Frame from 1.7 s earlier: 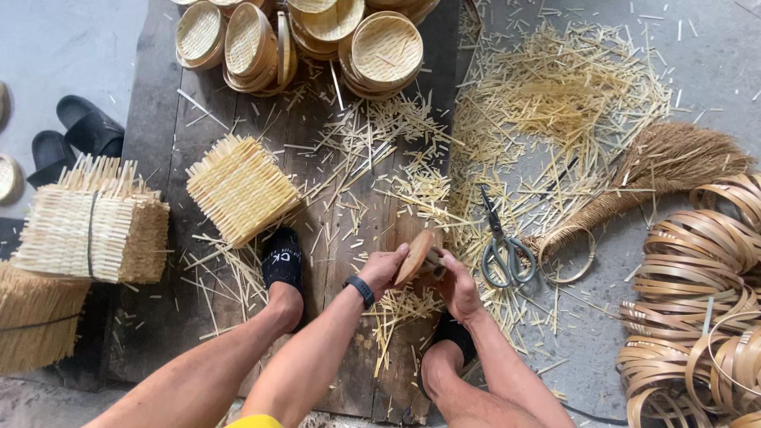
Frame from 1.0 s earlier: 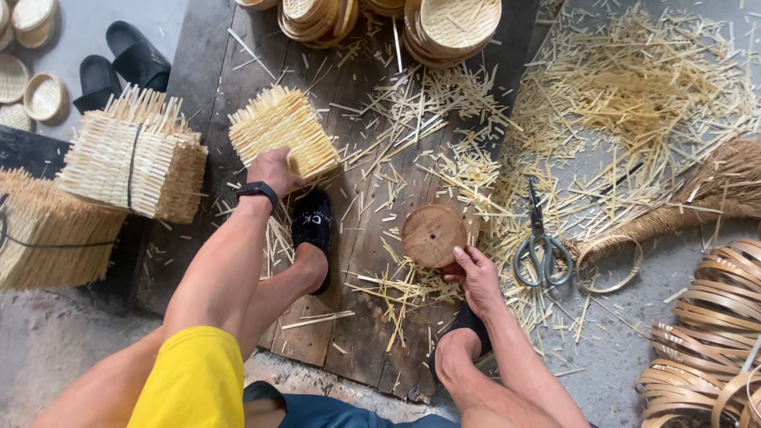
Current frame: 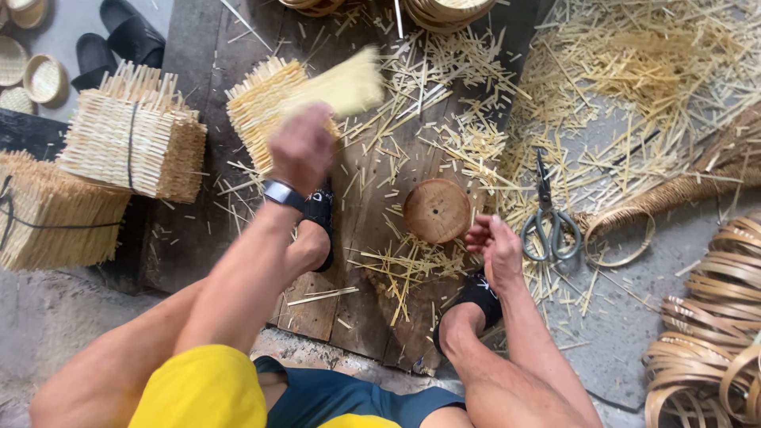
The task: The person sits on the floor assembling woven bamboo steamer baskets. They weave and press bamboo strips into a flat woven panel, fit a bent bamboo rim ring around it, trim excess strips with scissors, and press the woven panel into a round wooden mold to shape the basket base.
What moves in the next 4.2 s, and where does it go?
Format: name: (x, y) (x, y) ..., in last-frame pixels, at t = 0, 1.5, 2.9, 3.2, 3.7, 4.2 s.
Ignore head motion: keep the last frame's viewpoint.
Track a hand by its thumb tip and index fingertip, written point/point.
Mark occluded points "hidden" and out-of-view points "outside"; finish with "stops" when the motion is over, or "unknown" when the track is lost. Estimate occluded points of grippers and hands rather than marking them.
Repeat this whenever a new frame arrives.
woven bamboo panel: (337, 89) (440, 223) stops
thin bamboo rim ring: (620, 237) (611, 250) (491, 321) (493, 261) (458, 238) (451, 215)
left hand: (318, 132)/(321, 116) (375, 198)/(350, 176) (461, 182)/(451, 248) (463, 172)/(482, 211) (447, 177)/(438, 201) (428, 168)/(427, 174)
right hand: (497, 218)/(478, 218) (619, 255)/(650, 256) (478, 254)/(482, 252) (495, 214)/(501, 196) (523, 200)/(524, 239) (497, 215)/(490, 212)

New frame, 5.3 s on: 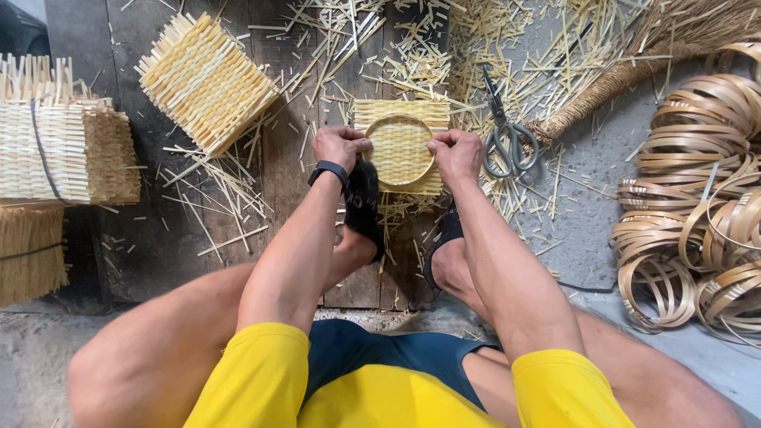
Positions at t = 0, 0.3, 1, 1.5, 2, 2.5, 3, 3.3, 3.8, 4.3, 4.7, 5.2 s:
round wooden mold: hidden hidden hidden hidden hidden hidden hidden (423, 149) (403, 140) (410, 137) stops
woven bamboo panel: (401, 145) (401, 145) (401, 145) (408, 144) (407, 141) (396, 142) (405, 143) (435, 128) (410, 113) (427, 128) (422, 128) (419, 134)
thin bamboo rim ring: (398, 151) (400, 150) (402, 151) (406, 154) (404, 154) (394, 153) (404, 149) (404, 146) (403, 140) (410, 137) stops
metal scissors: (504, 131) (504, 131) (504, 131) (504, 131) (504, 131) (504, 131) (504, 131) (504, 131) (503, 126) (486, 153) (474, 148) (471, 145)
left hand: (366, 140)/(362, 135) (369, 140)/(362, 132) (401, 115)/(404, 104) (407, 111)/(408, 109) (412, 109)/(407, 113) (370, 101)/(363, 106) (398, 116)/(382, 93) (411, 138)/(420, 123) (426, 163)/(406, 121) (400, 155)/(429, 123) (420, 158)/(413, 123) (407, 169)/(423, 135)
right hand: (432, 144)/(435, 137) (432, 142)/(436, 136) (399, 171)/(397, 195) (397, 178)/(395, 196) (425, 127)/(431, 145) (386, 103)/(398, 116) (453, 71)/(458, 63) (593, 117)/(601, 118) (497, 152)/(517, 131) (476, 171)/(498, 158) (488, 159)/(498, 153) (482, 161)/(501, 148)

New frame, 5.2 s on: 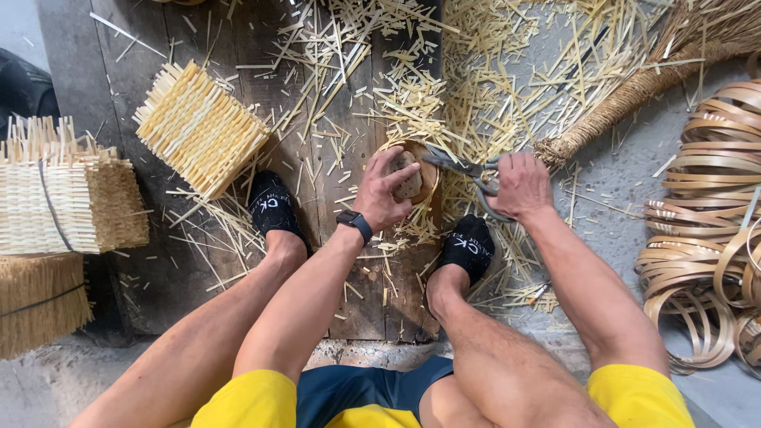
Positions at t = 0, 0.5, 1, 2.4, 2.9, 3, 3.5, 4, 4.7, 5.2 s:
round wooden mold: (407, 174) (400, 173) (408, 181) (407, 181) (409, 183) (405, 183) (404, 184) stops
thin bamboo rim ring: (407, 174) (400, 173) (405, 181) (405, 181) (405, 181) (402, 181) (401, 185) stops
metal scissors: (473, 172) (472, 169) (461, 170) (462, 168) (463, 167) (470, 167) (469, 168) (509, 149) stops
left hand: (405, 202)/(418, 167) (410, 191)/(391, 148) (403, 199)/(412, 162) (408, 200)/(412, 159) (400, 207)/(420, 170) (396, 207)/(420, 175) (404, 213)/(420, 187) (402, 160)/(400, 151) (380, 186)/(388, 185) (378, 189)/(385, 187)
right hand: (488, 186)/(508, 172) (479, 189)/(503, 168) (476, 190)/(495, 169) (480, 183)/(495, 172) (485, 181)/(496, 170) (486, 179)/(502, 178) (488, 181)/(498, 182) (449, 188)/(459, 170) (435, 197)/(435, 199) (430, 199)/(429, 200)

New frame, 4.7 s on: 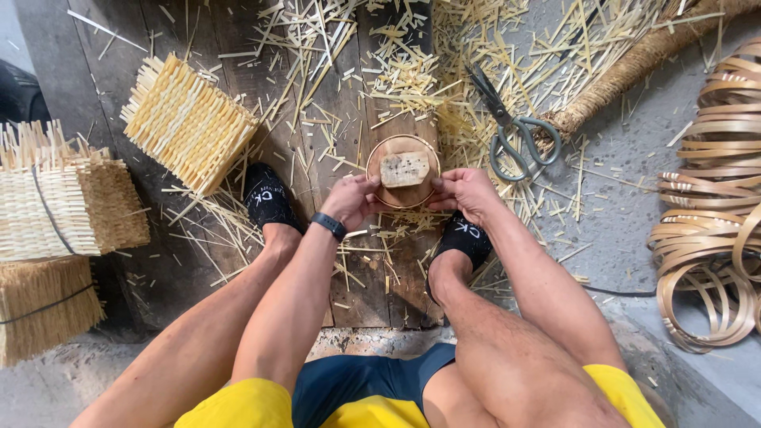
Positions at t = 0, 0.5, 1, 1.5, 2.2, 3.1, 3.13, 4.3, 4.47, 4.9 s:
round wooden mold: (403, 171) (399, 173) (420, 171) (425, 165) (437, 160) (388, 152) (384, 152) (379, 157) (379, 157) hidden
woven bamboo panel: hidden hidden (415, 149) (420, 145) (381, 159) hidden hidden hidden hidden hidden
thin bamboo rim ring: (403, 171) (400, 171) (418, 152) (422, 149) (381, 159) hidden hidden hidden hidden hidden
woven bamboo panel: (189, 122) (189, 122) (189, 122) (189, 122) (189, 122) (189, 122) (189, 122) (135, 36) (333, 94) (394, 154)
left hand: (377, 169)/(385, 168) (375, 173)/(382, 170) (400, 165)/(396, 142) (411, 156)/(402, 130) (369, 111)/(373, 118) (374, 139)/(371, 130) (362, 136)/(354, 126) (153, 71)/(156, 63) (330, 151)/(341, 136) (365, 159)/(345, 141)
right hand: (434, 178)/(435, 180) (429, 180)/(429, 181) (409, 196)/(438, 170) (419, 178)/(443, 158) (477, 162)/(452, 153) (422, 154)/(421, 161) (420, 156)/(419, 162) (449, 155)/(433, 159) (449, 153)/(431, 143) (425, 157)/(431, 147)

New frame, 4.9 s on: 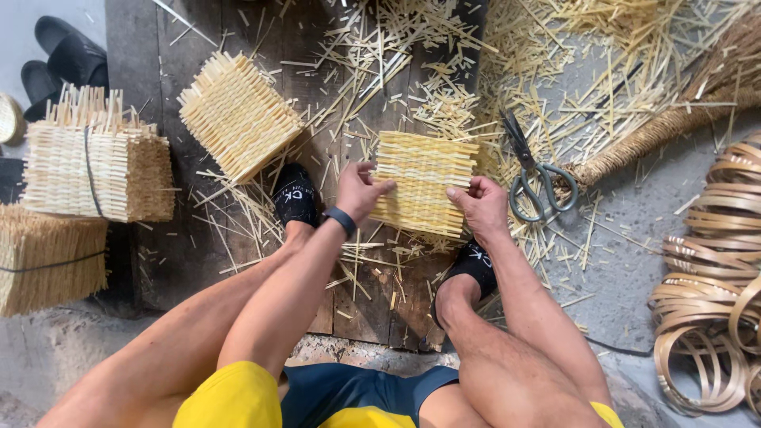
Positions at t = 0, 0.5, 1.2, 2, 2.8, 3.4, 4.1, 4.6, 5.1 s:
bunch of thin bamboo rings: hidden hidden hidden (723, 314) (617, 244) stops
thin bamboo rim ring: hidden hidden hidden hidden hidden (529, 202) (487, 264) (459, 196) (453, 234)
left hand: (393, 183)/(377, 164) (375, 197)/(356, 175) (329, 186)/(314, 171) (324, 183)/(311, 171) (331, 189)/(316, 174) (462, 180)/(483, 174) (447, 157)/(446, 212) (406, 150)/(419, 166) (443, 179)/(422, 195)
right hand: (449, 191)/(456, 183) (542, 220)/(559, 213) (738, 330)/outside outside (630, 241)/(630, 235) (574, 212)/(548, 203) (467, 217)/(462, 205) (526, 192)/(496, 199) (495, 195)/(497, 226)

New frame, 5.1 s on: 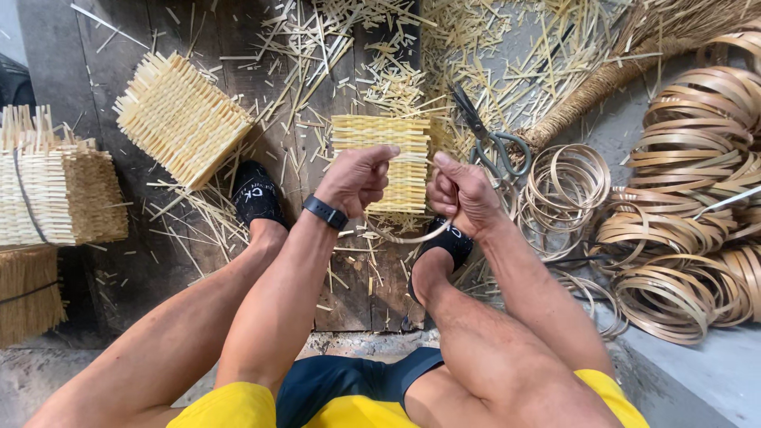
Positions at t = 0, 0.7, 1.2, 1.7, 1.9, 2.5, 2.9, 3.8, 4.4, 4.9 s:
thin bamboo rim ring: (410, 200) (387, 165) (380, 167) (380, 167) (381, 169) (383, 171) (391, 173) (382, 173) (367, 179) (369, 166)
left hand: (394, 148)/(375, 165) (352, 155)/(347, 144) (346, 158)/(340, 152) (346, 157)/(340, 151) (348, 159)/(343, 151) (363, 150)/(359, 138) (393, 131)/(391, 132) (395, 140)/(391, 128) (365, 216)/(367, 208) (379, 176)/(371, 138)
right hand: (443, 156)/(450, 186) (418, 161)/(421, 153) (412, 164)/(416, 158) (412, 165)/(416, 161) (410, 165)/(414, 159) (414, 160)/(415, 166) (383, 196)/(381, 216) (439, 125)/(447, 136) (488, 179)/(480, 176) (520, 172)/(534, 153)

